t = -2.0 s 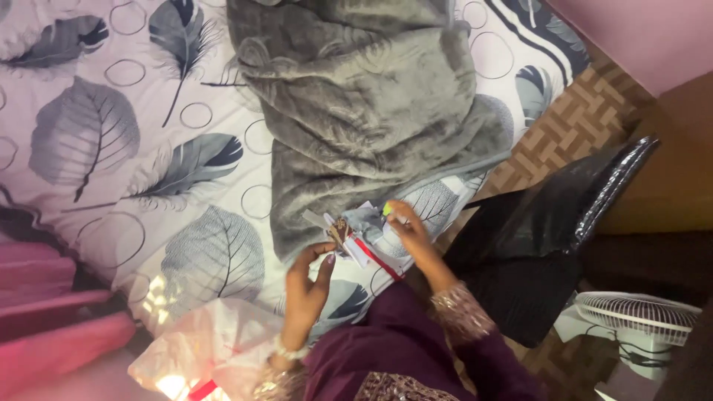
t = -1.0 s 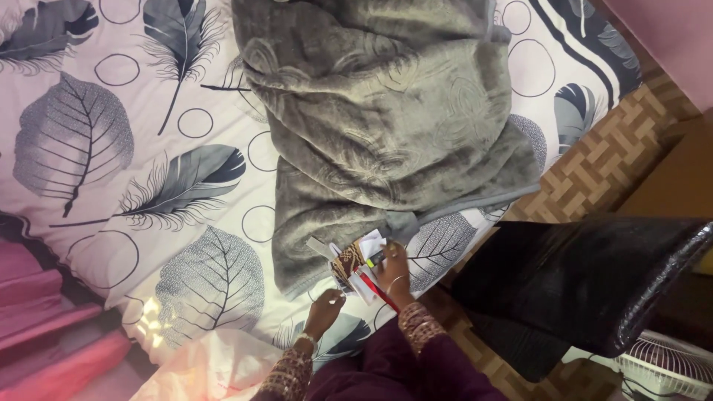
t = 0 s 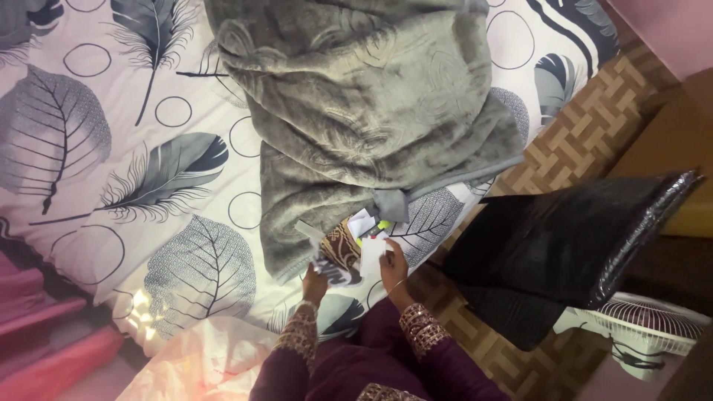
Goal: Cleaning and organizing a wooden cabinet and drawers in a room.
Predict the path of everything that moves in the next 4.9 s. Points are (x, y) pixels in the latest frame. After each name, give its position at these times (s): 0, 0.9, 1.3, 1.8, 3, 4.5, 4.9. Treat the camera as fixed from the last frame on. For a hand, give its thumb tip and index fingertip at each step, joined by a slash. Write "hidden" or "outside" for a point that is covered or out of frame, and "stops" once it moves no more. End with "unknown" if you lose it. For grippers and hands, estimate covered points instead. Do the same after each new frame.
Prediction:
Nike logo cutout: (332, 271) (314, 270) (331, 295) (341, 349) (329, 297) (333, 299) (334, 308)
red ribbon: hidden (322, 281) (340, 284) hidden (343, 377) (310, 307) (331, 326)
left hand: (323, 271)/(315, 258) (311, 277)/(315, 271) (327, 281)/(324, 275) (331, 296)/(337, 284) (324, 303)/(319, 293) (319, 307)/(320, 297) (319, 310)/(315, 299)
right hand: (379, 257)/(383, 242) (331, 286)/(326, 270) (344, 279)/(341, 268) (350, 328)/(347, 317) (363, 370)/(369, 364) (331, 338)/(330, 344) (339, 330)/(331, 337)

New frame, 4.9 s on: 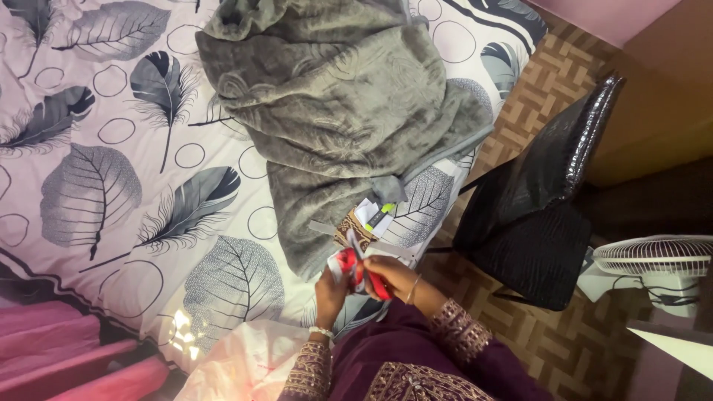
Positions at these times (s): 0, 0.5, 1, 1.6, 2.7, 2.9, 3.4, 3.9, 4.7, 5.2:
Nike logo cutout: (356, 262) (359, 261) (336, 254) (321, 242) (326, 238) (320, 244) (322, 276) (312, 276) (482, 284) outside
red ribbon: (356, 271) (358, 271) (325, 270) (313, 255) (305, 263) (301, 271) (282, 279) (273, 284) (446, 250) (625, 343)
folded white paper: (372, 215) (372, 215) (372, 215) (368, 218) (329, 272) (322, 275) (308, 285) (301, 289) (456, 269) (601, 369)
steel ruler: (360, 241) (360, 241) (360, 241) (360, 241) (360, 241) (360, 241) (360, 241) (349, 223) (509, 241) outside
left hand: (345, 272)/(340, 265) (347, 269)/(348, 260) (335, 274)/(331, 270) (318, 252)/(310, 250) (324, 273)/(323, 259) (307, 268)/(313, 261) (308, 278)/(300, 267) (298, 274)/(290, 267) (471, 265)/(459, 247) (637, 378)/(632, 362)
right hand: (364, 269)/(359, 281) (362, 271)/(356, 280) (347, 290)/(341, 272) (371, 212)/(368, 191) (330, 261)/(329, 239) (322, 268)/(324, 230) (321, 248)/(322, 235) (334, 217)/(335, 214) (568, 260)/(563, 260) outside

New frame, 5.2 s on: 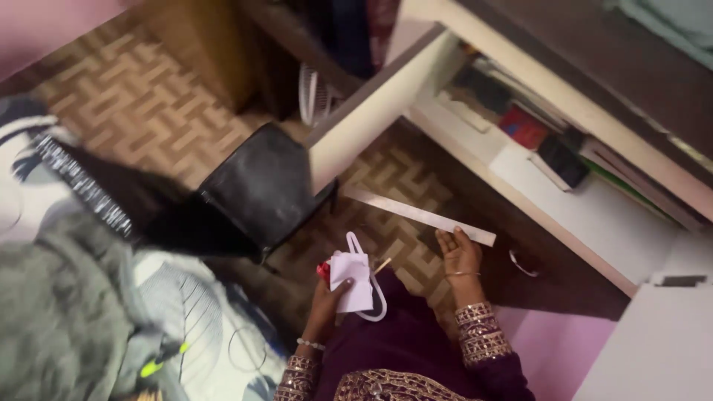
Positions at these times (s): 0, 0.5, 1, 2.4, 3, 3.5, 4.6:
Nike logo cutout: (371, 292) (447, 253) (460, 222) (453, 207) (490, 184) (505, 134) hidden
red ribbon: (323, 271) (424, 219) (448, 174) (456, 138) (521, 109) hidden (588, 119)
folded white paper: (351, 281) (424, 242) (441, 207) (447, 186) (498, 165) hidden (540, 154)
steel ruler: (419, 215) (534, 160) hidden hidden hidden hidden hidden
left hand: (350, 280)/(343, 264) (427, 239)/(420, 227) (444, 204)/(438, 195) (450, 183)/(445, 172) (459, 180)/(446, 166) (436, 177)/(434, 171) (454, 193)/(457, 186)
right hand: (456, 230)/(456, 227) (562, 161)/(555, 155) (561, 157)/(569, 156) (472, 177)/(477, 172) (503, 164)/(524, 162) (529, 147)/(528, 148) (566, 154)/(591, 156)

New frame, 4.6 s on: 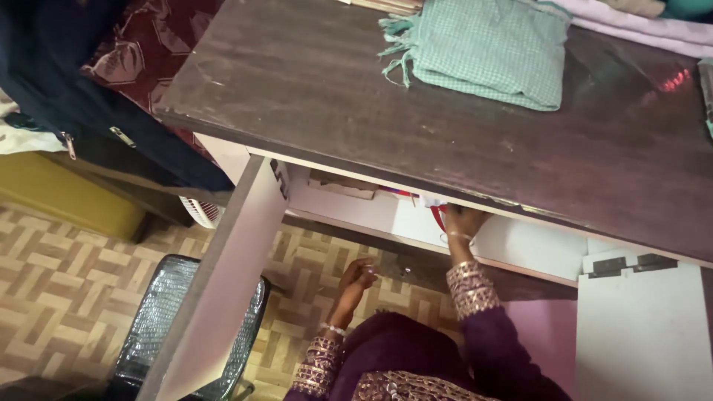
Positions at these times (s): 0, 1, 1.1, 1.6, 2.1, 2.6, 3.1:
Nike logo cutout: hidden (484, 228) (482, 231) (446, 212) hidden hidden hidden
red ribbon: (437, 215) (424, 201) stops
folded white paper: (430, 200) hidden hidden (377, 221) (374, 237) (375, 233) (363, 238)
left hand: (371, 273)/(372, 262) (404, 185)/(403, 182) (399, 186)/(399, 184) (358, 211)/(359, 208) (350, 233)/(354, 227) (352, 230)/(353, 225) (339, 235)/(341, 230)
right hand: (451, 193)/(474, 187) (504, 223)/(513, 223) (499, 222)/(510, 218) (463, 203)/(474, 197) (434, 178)/(438, 177) (432, 180)/(439, 177) (444, 173)/(442, 165)

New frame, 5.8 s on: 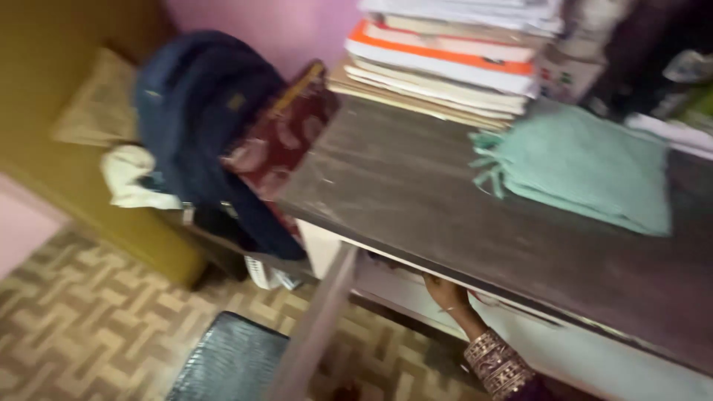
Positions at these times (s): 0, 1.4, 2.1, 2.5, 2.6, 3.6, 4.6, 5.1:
left hand: (346, 389)/(350, 384) (370, 341)/(373, 333) (403, 343)/(404, 335) (402, 362)/(404, 353) (380, 370)/(382, 360) (408, 381)/(409, 375) outside outside
right hand: (422, 269)/(431, 257) (383, 232)/(384, 231) (411, 237)/(412, 230) (381, 241)/(381, 234) (375, 243)/(373, 236) (417, 383)/(406, 373) outside outside

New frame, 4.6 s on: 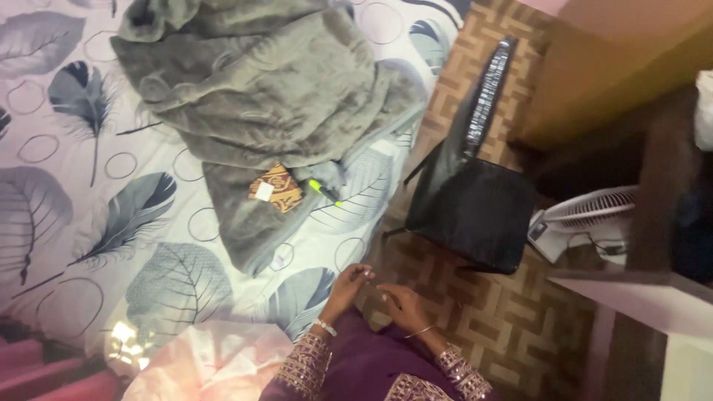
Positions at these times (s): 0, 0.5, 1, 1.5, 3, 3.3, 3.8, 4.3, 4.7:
brown patterned pouch: (277, 188) (277, 188) (284, 203) (270, 198) (281, 261) (269, 272) (300, 248) (416, 285) (500, 359)
yellow-green highlighter: (322, 190) (322, 190) (322, 190) (322, 190) (222, 236) (240, 230) (318, 210) (450, 281) (547, 370)
small pink and white box: (264, 192) (264, 192) (264, 192) (264, 192) hidden (248, 232) (309, 228) (424, 290) (521, 371)
left hand: (367, 275)/(370, 270) (292, 260)/(297, 257) (289, 246)/(288, 243) (271, 219)/(264, 215) (281, 266)/(270, 265) (275, 274)/(265, 272) (294, 245)/(293, 232) (403, 283)/(407, 264) (491, 346)/(500, 330)
right hand: (387, 298)/(381, 286) (313, 249)/(307, 230) (292, 206)/(298, 195) (287, 208)/(281, 201) (240, 237)/(232, 231) (255, 235)/(253, 229) (313, 234)/(309, 229) (425, 288)/(428, 284) (512, 362)/(510, 356)

